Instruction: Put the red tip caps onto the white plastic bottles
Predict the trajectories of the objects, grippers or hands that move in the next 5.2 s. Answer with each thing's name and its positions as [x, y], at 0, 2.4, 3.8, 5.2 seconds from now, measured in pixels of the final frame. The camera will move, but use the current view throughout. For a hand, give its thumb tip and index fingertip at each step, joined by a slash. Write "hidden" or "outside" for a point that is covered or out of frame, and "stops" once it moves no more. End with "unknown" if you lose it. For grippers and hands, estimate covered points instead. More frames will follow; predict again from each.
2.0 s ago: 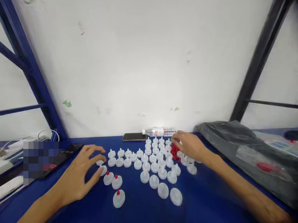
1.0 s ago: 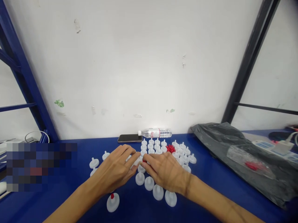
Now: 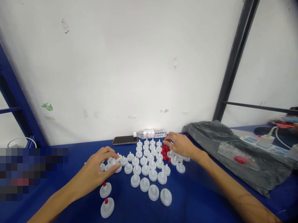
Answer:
white plastic nozzle top: [106, 190] [116, 164] [119, 180] [105, 180]
white plastic nozzle top: [116, 166] [121, 177] stops
left hand: [120, 162]/[119, 161] [116, 167]/[121, 158] [126, 181]/[120, 181] unknown
right hand: [165, 141]/[166, 143] [155, 147]/[158, 153] [151, 158]/[151, 162] [164, 141]/[165, 145]

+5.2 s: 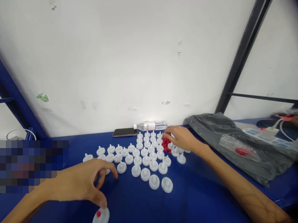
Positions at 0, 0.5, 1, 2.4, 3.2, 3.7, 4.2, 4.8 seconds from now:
white plastic nozzle top: hidden hidden [124, 171] [132, 176] [119, 161] [122, 166] [121, 167] [118, 167]
white plastic nozzle top: [122, 167] [122, 167] [122, 167] [122, 167] [122, 167] [128, 166] [129, 165] [127, 168]
right hand: [164, 133]/[166, 137] [164, 135]/[166, 139] [157, 136]/[160, 141] [142, 166]/[142, 168] [165, 136]/[165, 135] [165, 135]/[164, 135] [163, 136]/[162, 137] [163, 137]/[161, 137]

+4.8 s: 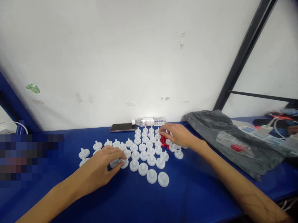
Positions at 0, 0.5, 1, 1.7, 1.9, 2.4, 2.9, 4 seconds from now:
white plastic nozzle top: [152, 176] [152, 176] [152, 176] [147, 178] [147, 178] [148, 173] [149, 170] [149, 170]
white plastic nozzle top: [163, 179] [163, 179] [163, 179] [156, 176] [155, 175] [157, 172] [159, 173] [159, 173]
white plastic nozzle top: [143, 169] [143, 169] [143, 169] [143, 169] [143, 169] [142, 164] stops
left hand: [122, 160]/[127, 161] [123, 161]/[129, 157] [125, 164]/[133, 156] [126, 167]/[136, 158] [126, 165]/[135, 158] [125, 165]/[135, 159] [111, 144]/[119, 140] [89, 133]/[90, 131]
right hand: [161, 133]/[160, 133] [162, 132]/[160, 133] [162, 129]/[161, 130] [179, 197]/[171, 209] [186, 203]/[165, 209] [196, 210]/[151, 197] [175, 147]/[159, 149] [178, 121]/[173, 119]

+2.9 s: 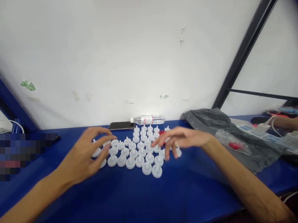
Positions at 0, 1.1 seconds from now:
left hand: [108, 142]/[117, 138] [86, 132]/[88, 130]
right hand: [172, 145]/[156, 148] [176, 119]/[171, 117]

